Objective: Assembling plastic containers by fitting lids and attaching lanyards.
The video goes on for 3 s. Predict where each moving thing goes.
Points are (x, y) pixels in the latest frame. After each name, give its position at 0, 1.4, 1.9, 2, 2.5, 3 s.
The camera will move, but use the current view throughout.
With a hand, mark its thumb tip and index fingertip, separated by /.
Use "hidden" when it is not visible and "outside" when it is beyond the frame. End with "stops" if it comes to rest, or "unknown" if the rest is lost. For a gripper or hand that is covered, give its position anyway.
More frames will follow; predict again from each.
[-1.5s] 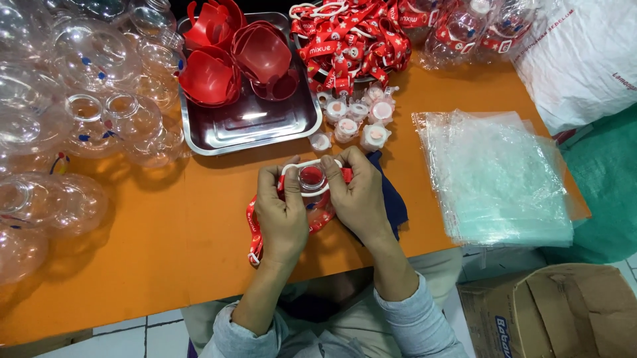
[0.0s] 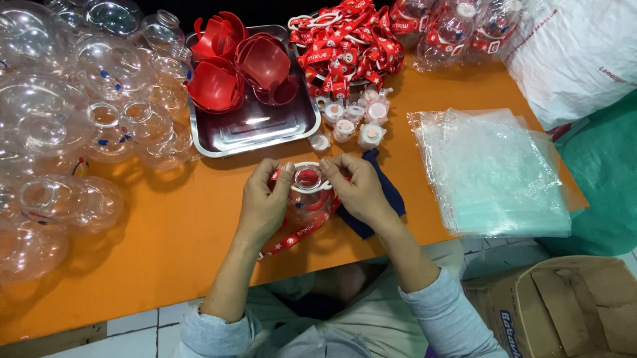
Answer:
clear plastic bottle with red collar: (309, 197) (315, 216) (306, 293) (316, 313) (301, 203) (291, 179)
red lanyard with white ring: (297, 235) (274, 205) (278, 221) (285, 249) (287, 246) (283, 239)
left hand: (292, 165)/(292, 179) (315, 217)/(311, 170) (290, 286)/(299, 248) (293, 326)/(297, 294) (292, 221)/(293, 180) (290, 191)/(273, 139)
right hand: (317, 160)/(322, 180) (341, 168)/(331, 166) (337, 287)/(327, 245) (344, 328)/(333, 290) (316, 209)/(316, 180) (304, 153)/(303, 137)

